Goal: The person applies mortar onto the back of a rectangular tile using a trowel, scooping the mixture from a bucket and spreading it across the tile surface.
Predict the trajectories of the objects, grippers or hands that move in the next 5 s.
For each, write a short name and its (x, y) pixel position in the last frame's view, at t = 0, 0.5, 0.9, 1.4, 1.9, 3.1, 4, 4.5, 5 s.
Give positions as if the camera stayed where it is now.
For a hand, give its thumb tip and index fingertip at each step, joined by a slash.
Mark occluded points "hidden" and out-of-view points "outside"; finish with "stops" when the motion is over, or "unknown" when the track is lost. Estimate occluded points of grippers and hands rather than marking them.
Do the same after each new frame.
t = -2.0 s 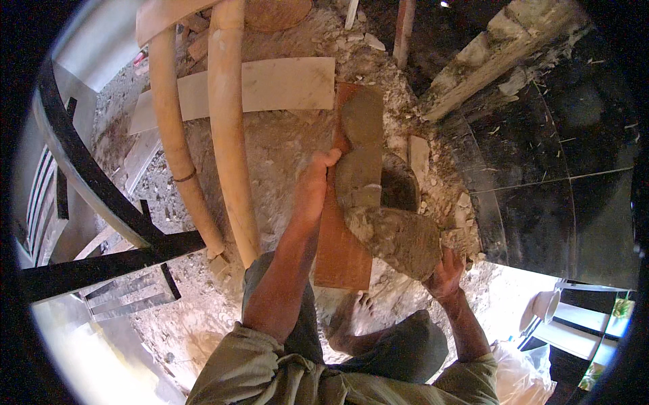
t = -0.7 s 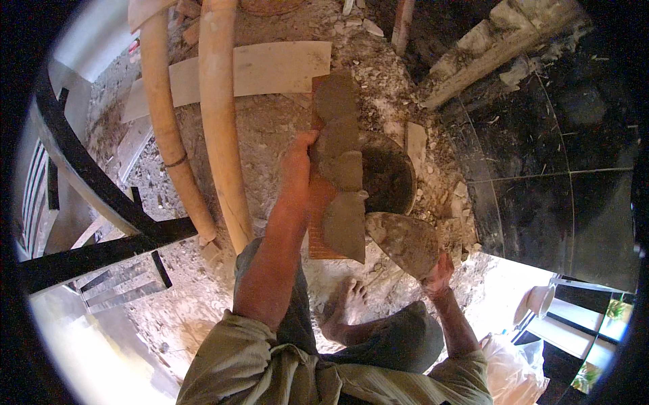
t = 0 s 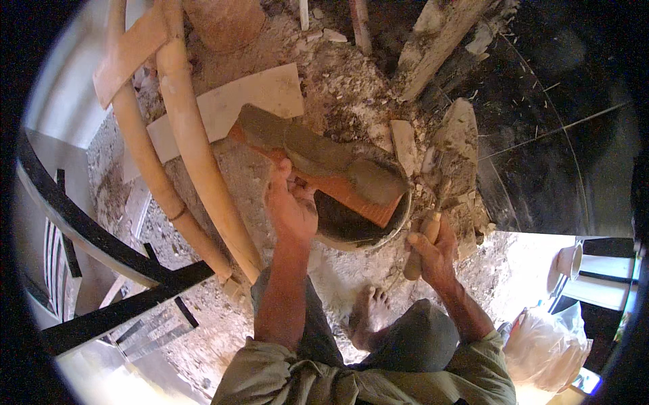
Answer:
rectangular terracotta tile: (316, 164) (329, 159) (338, 180) (331, 192) (278, 188) (269, 191) (269, 193) (266, 194) (286, 190)
trowel with wooden handle: (451, 174) (467, 152) (465, 109) (422, 78) (420, 121) (354, 198) (357, 183) (364, 215) (391, 187)
left hand: (287, 165)/(290, 153) (318, 179)/(313, 162) (317, 206)/(318, 177) (303, 193)/(335, 177) (245, 187)/(295, 179) (245, 193)/(271, 172) (238, 190)/(272, 168) (236, 188)/(274, 171) (254, 192)/(288, 171)
right hand: (414, 236)/(423, 222) (428, 184)/(433, 177) (434, 148)/(433, 140) (404, 129)/(406, 117) (438, 179)/(444, 159) (387, 213)/(386, 207) (378, 205)/(379, 199) (390, 231)/(399, 228) (413, 245)/(422, 240)

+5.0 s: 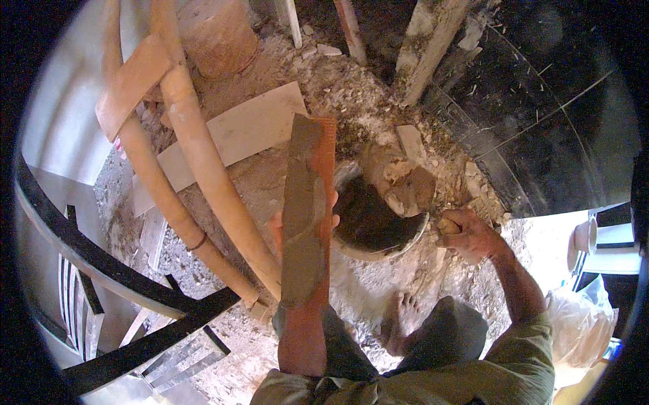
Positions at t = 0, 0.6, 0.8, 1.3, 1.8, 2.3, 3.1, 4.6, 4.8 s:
rectangular terracotta tile: (308, 208) (332, 217) (335, 215) (353, 222) (340, 218) (343, 218) (336, 223) (301, 213) (298, 215)
trowel with wooden handle: (409, 191) (407, 164) (413, 177) (420, 216) (446, 204) (412, 220) (382, 219) (371, 209) (387, 221)
left hand: (277, 213)/(307, 188) (298, 216)/(343, 188) (303, 218)/(342, 184) (316, 219)/(364, 192) (310, 216)/(348, 197) (314, 211)/(346, 190) (304, 220)/(330, 202) (271, 217)/(291, 203) (269, 217)/(288, 204)
right hand: (438, 244)/(446, 238) (412, 206)/(424, 195) (411, 214)/(424, 207) (421, 251)/(431, 233) (437, 244)/(448, 230) (420, 250)/(424, 232) (434, 274)/(418, 266) (404, 222)/(405, 215) (421, 228)/(428, 223)

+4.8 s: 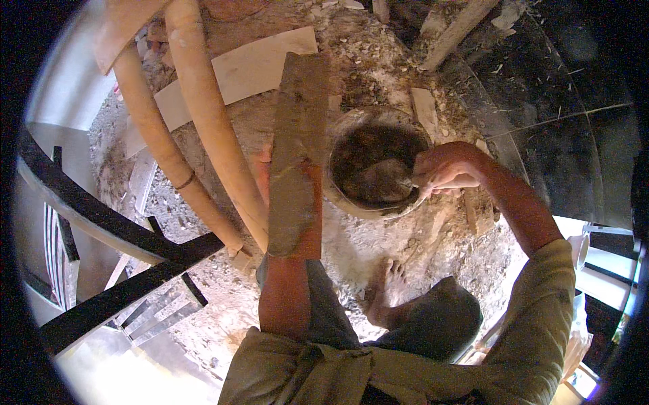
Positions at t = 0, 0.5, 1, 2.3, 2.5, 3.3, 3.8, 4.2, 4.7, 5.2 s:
rectangular terracotta tile: (298, 155) (294, 151) (306, 144) (312, 139) (312, 140) (307, 136) (309, 134) (312, 134) (315, 133) (313, 140)
trowel with wooden handle: (391, 180) (405, 161) (392, 150) (409, 200) (412, 204) (437, 210) (428, 220) (449, 176) (419, 212) (419, 213)
left hand: (266, 154)/(289, 141) (266, 147)/(286, 135) (278, 135)/(300, 116) (266, 146)/(297, 118) (270, 138)/(302, 116) (269, 137)/(294, 116) (275, 137)/(296, 119) (278, 134)/(305, 114) (283, 132)/(304, 106) (280, 135)/(306, 106)
right hand: (426, 194)/(434, 191) (454, 211)/(452, 203) (418, 223)/(431, 214) (429, 241)/(440, 222) (432, 246)/(443, 225) (444, 234)/(451, 220) (441, 242)/(449, 224) (473, 209)/(476, 195) (457, 239)/(459, 231) (456, 231)/(459, 220)

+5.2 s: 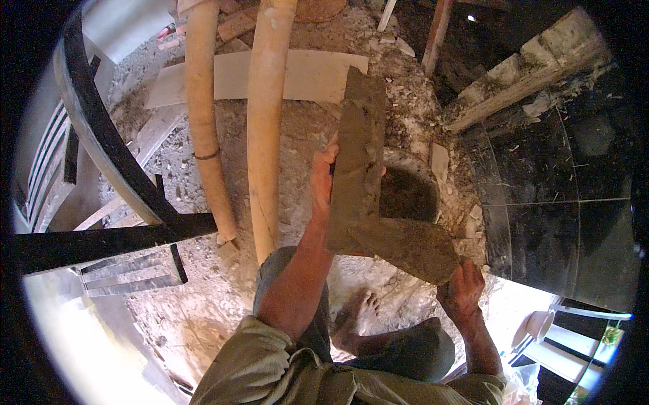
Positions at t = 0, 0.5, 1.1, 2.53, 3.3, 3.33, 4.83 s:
rectangular terracotta tile: (358, 162) (364, 166) (369, 170) (388, 182) (392, 183) (391, 184) (373, 178)
trowel with wooden handle: (419, 252) (414, 248) (416, 243) (437, 190) (446, 184) (445, 184) (464, 198)
left hand: (333, 147)/(360, 130) (343, 149)/(366, 135) (349, 155)/(369, 140) (365, 176)/(386, 160) (363, 185)/(395, 172) (363, 186)/(395, 173) (347, 169)/(373, 163)
right hand: (445, 275)/(452, 266) (440, 269)/(446, 255) (430, 266)/(445, 244) (455, 217)/(468, 205) (456, 214)/(469, 202) (455, 214)/(468, 203) (454, 243)/(469, 242)

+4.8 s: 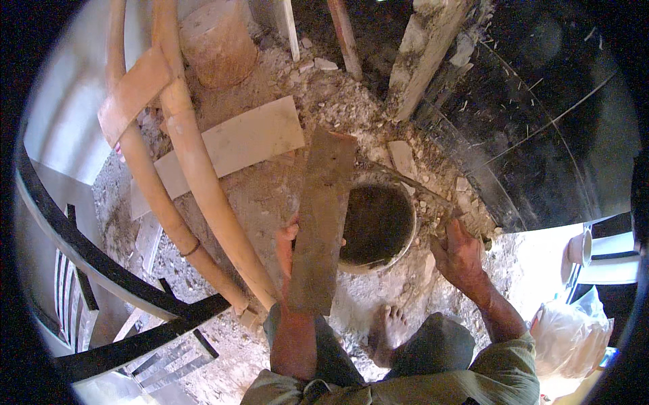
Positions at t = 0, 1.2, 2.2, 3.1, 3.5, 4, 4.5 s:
rectangular terracotta tile: (321, 220) (340, 221) (340, 224) (333, 219) (316, 212) (295, 214) (302, 213)
trowel with wooden handle: (424, 191) (435, 168) (409, 222) (396, 270) (407, 255) (401, 216) (372, 223)
left hand: (291, 225)/(319, 204) (315, 229)/(336, 207) (317, 221)/(331, 200) (312, 214)/(326, 194) (290, 205)/(306, 185) (261, 211)/(278, 187) (273, 211)/(290, 192)
right hand: (434, 239)/(447, 232) (451, 224)/(462, 216) (447, 269)/(454, 256) (446, 310)/(448, 299) (460, 310)/(461, 299) (432, 252)/(433, 231) (414, 237)/(411, 218)

